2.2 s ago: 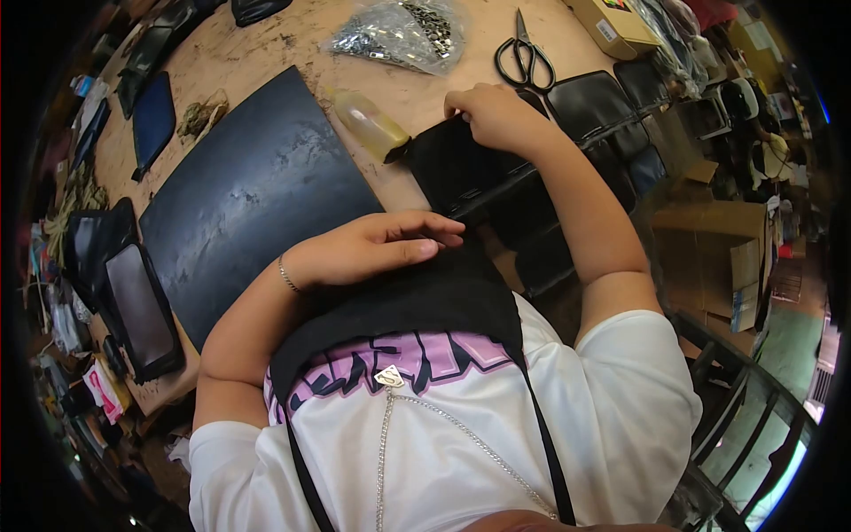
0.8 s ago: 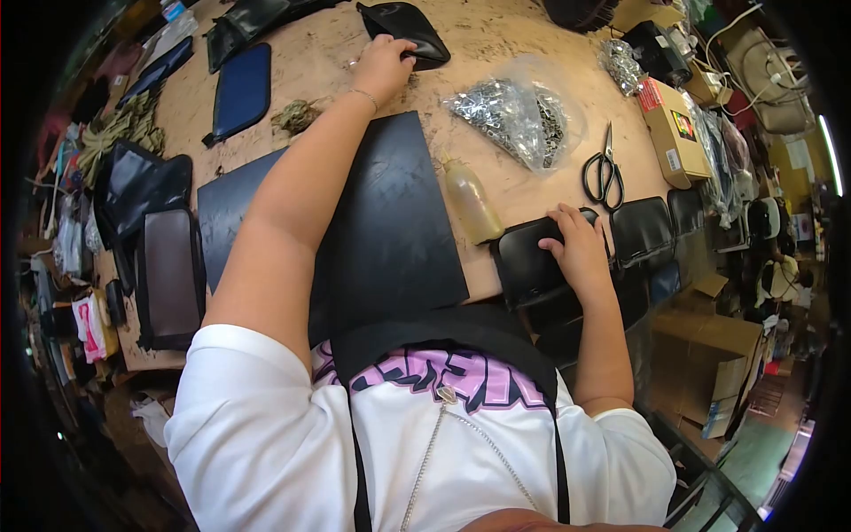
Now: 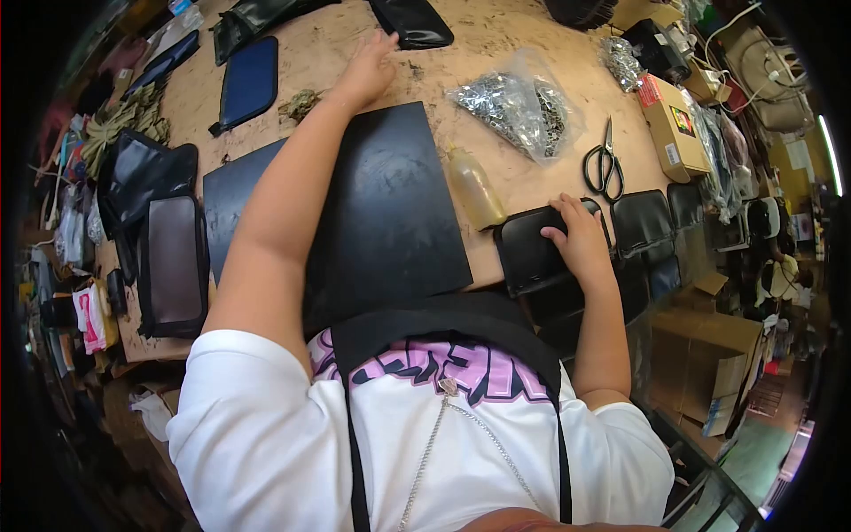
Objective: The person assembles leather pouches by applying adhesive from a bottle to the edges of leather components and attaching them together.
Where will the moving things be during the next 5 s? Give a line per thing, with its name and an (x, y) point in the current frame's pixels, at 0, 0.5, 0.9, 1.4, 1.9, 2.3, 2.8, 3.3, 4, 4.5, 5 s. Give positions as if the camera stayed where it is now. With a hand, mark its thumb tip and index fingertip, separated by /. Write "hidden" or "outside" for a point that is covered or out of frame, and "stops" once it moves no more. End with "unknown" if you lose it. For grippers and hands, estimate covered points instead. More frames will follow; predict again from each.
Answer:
brown leather zipper pouch: (174, 263) (174, 263) (183, 269) (180, 275) (359, 263) (362, 253) (376, 250) (347, 282) (410, 250) (423, 257) (422, 254)
yellowish glue bottle: (475, 189) (475, 189) (472, 158) (481, 158) (490, 170) stops
left hand: (390, 65)/(395, 37) (160, 240)/(140, 233) (149, 236)/(143, 240) (165, 245)/(161, 237) (282, 263)/(289, 240) (325, 159)/(315, 133) (333, 144)/(364, 133) (310, 199)/(328, 196) (380, 155)/(390, 137) (372, 160)/(379, 149) (380, 160)/(378, 128)
right hand: (546, 231)/(557, 203) (515, 206)/(520, 184) (475, 187)/(484, 145) (494, 171)/(500, 141) (423, 232)/(426, 226) (398, 299)/(400, 294) (405, 291)/(407, 265) (346, 283)/(335, 247) (423, 225)/(429, 203) (411, 190)/(410, 148) (383, 148)/(383, 141)

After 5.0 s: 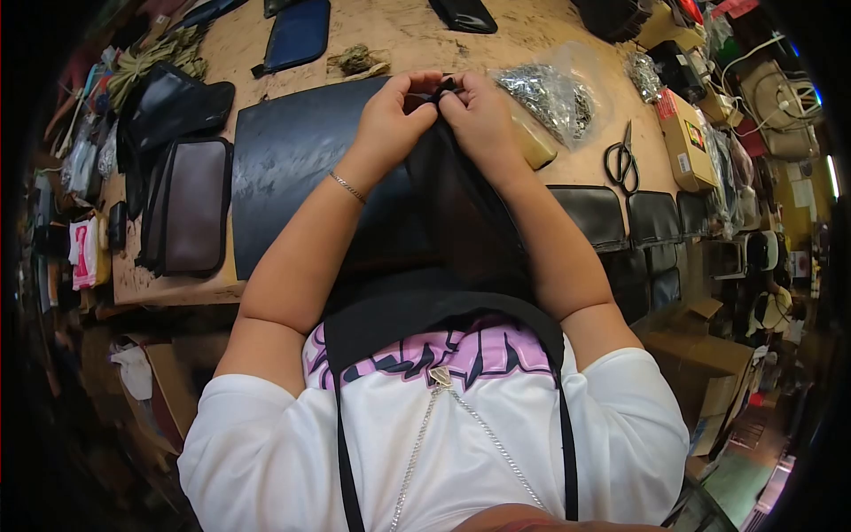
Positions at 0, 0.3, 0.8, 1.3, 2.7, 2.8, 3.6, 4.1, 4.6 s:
brown leather zipper pouch: (463, 199) (456, 187) (380, 148) (362, 194) (394, 206) (395, 206) (395, 217) stops
metal zipper slider: hidden hidden hidden hidden (447, 121) (448, 119) (449, 142) (440, 121) (446, 121)
left hand: (438, 103)/(438, 77) (415, 80)/(420, 72) (330, 45)/(345, 46) (339, 86)/(345, 84) (409, 104)/(402, 78) (410, 103)/(402, 79) (419, 117)/(412, 95) (426, 122)/(419, 105) (429, 123)/(412, 108)
right hand: (442, 93)/(441, 90) (454, 83)/(452, 81) (561, 102)/(560, 87) (592, 75)/(590, 69) (455, 102)/(441, 95) (460, 102)/(442, 97) (461, 134)/(454, 133) (449, 125)/(444, 113) (456, 125)/(447, 109)

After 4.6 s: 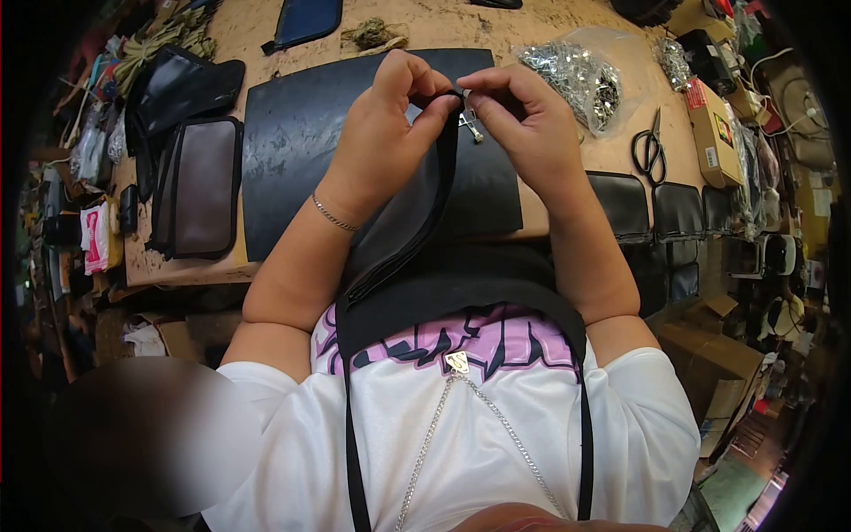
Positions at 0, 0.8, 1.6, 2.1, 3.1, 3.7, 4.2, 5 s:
brown leather zipper pouch: (412, 206) (404, 204) (430, 185) (407, 182) (409, 186) (411, 184) (413, 183) (421, 189)
metal zipper slider: (467, 100) (446, 93) (434, 83) (411, 84) (410, 81) (412, 79) (416, 82) (424, 104)
left hand: (448, 101)/(429, 85) (430, 96)/(436, 71) (413, 77)/(422, 58) (401, 80)/(408, 65) (400, 82)/(385, 79) (401, 85)/(374, 89) (404, 81)/(406, 65) (411, 95)/(420, 71)
right hand: (477, 104)/(467, 87) (456, 90)/(456, 73) (438, 76)/(437, 80) (422, 86)/(422, 77) (422, 83)/(417, 58) (426, 82)/(420, 65) (426, 83)/(421, 60) (434, 94)/(442, 68)

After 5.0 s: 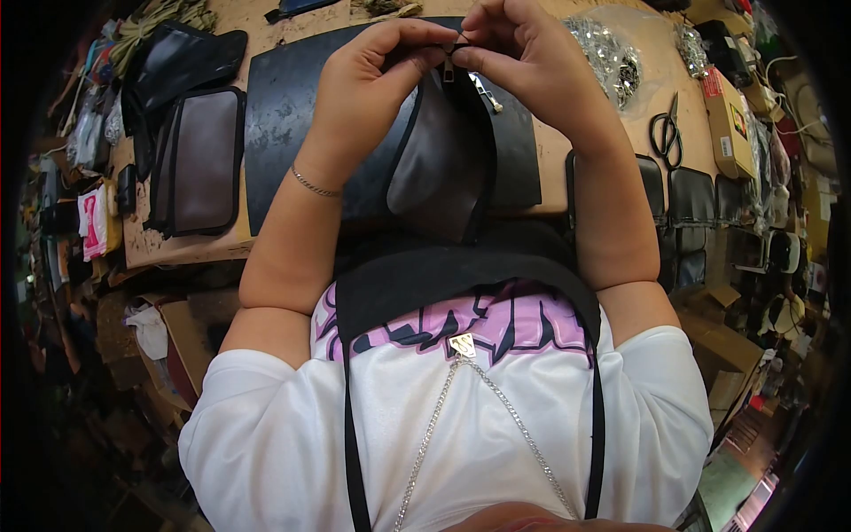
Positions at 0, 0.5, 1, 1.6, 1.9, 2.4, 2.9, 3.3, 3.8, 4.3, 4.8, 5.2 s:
metal zipper slider: (448, 66) (446, 73) (451, 76) (447, 75) (443, 73) (449, 73) (454, 85) (457, 89) stops
left hand: (434, 57)/(444, 32) (429, 61)/(408, 33) (435, 63)/(397, 51) (426, 62)/(380, 63) (420, 57)/(371, 66) (426, 62)/(424, 36) (438, 74)/(453, 46) (440, 75)/(452, 55) (436, 76)/(393, 67) (433, 77)/(391, 71) stops
right hand: (460, 57)/(469, 30) (458, 63)/(443, 48) (459, 65)/(446, 50) (459, 65)/(452, 50) (454, 61)/(445, 48) (457, 62)/(476, 38) (465, 77)/(477, 46) (465, 78)/(471, 44) (460, 81)/(450, 66) (460, 78)/(447, 52) (461, 75)/(448, 59) (467, 77)/(457, 62)

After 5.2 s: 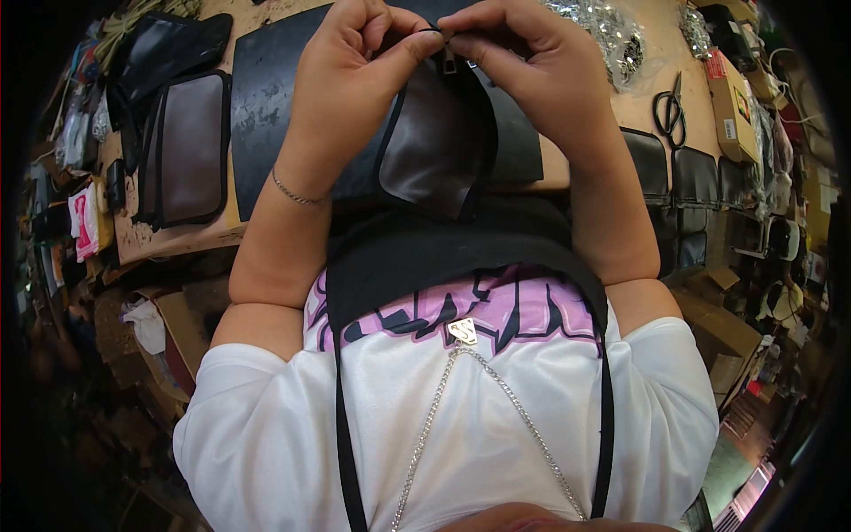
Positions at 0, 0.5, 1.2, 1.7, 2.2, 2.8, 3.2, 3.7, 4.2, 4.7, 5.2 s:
brown leather zipper pouch: (437, 137) (438, 134) (449, 110) (394, 146) (448, 201) (444, 197) (438, 195) (420, 195) (373, 145) (394, 145) (410, 155)
black scissors: (669, 112) (669, 112) (669, 109) (669, 108) (697, 99) (592, 181) (590, 176) (701, 84) (695, 82) (684, 79) (684, 79)
metal zipper slider: (449, 56) (466, 49) (455, 71) (447, 87) (447, 87) (447, 87) (447, 87) (447, 87) (447, 87) (455, 79) (467, 66)
left hand: (428, 39)/(377, 43) (448, 41)/(406, 36) (436, 17)/(400, 29) (445, 23)/(406, 21) (528, 124)/(485, 97) (520, 114)/(468, 85) (514, 112)/(461, 83) (502, 121)/(509, 108) (349, 8)/(386, 15) (427, 31)/(436, 6) (456, 42)/(469, 30)
right hand: (464, 42)/(453, 27) (481, 33)/(474, 9) (704, 43)/(714, 43) (668, 112)/(678, 131) (713, 118)/(679, 102) (606, 247)/(597, 195) (616, 233)/(592, 198) (688, 75)/(685, 79) (649, 17)/(654, 6) (464, 83)/(461, 70) (480, 61)/(474, 43)

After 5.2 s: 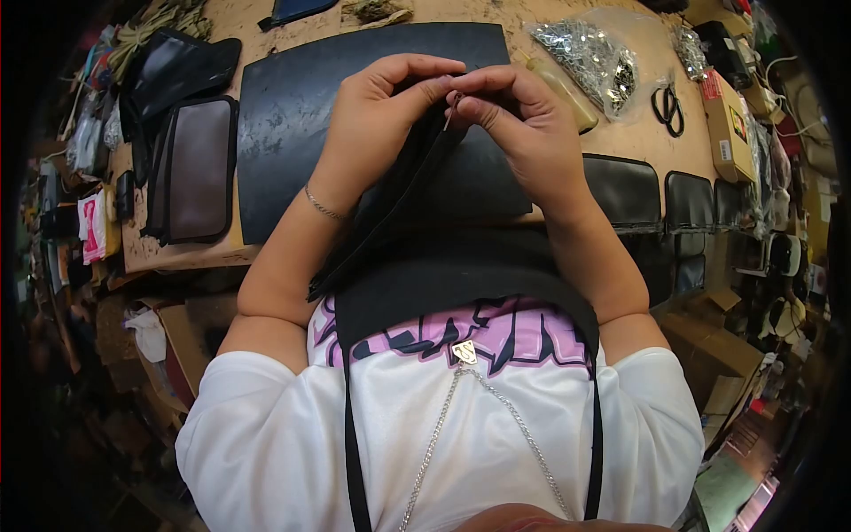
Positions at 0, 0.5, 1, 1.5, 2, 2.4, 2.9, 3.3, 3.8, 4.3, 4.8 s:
brown leather zipper pouch: (399, 193) (413, 193) (423, 206) (424, 205) (425, 208) (408, 193) (407, 192) (401, 188) (407, 186) (408, 188) (414, 188)
metal zipper slider: (449, 109) (471, 87) (475, 95) (477, 90) (471, 92) (457, 86) (444, 96) (434, 95) (440, 82) (443, 78) (450, 80)
left hand: (442, 84)/(455, 71) (454, 87)/(448, 58) (457, 101)/(449, 84) (459, 100)/(442, 90) (461, 95)/(462, 71) (443, 81)/(448, 57) (429, 86)/(441, 70) (415, 83)/(425, 67) (430, 81)/(432, 64) (428, 83)/(418, 62) (436, 88)/(427, 75)
right hand: (462, 104)/(456, 87) (474, 93)/(475, 82) (481, 97)/(488, 84) (486, 99)/(483, 80) (477, 106)/(473, 87) (472, 93)/(463, 82) (455, 93)/(452, 92) (444, 81)/(442, 80) (451, 88)/(463, 56) (450, 86)/(451, 57) (455, 90)/(452, 65)

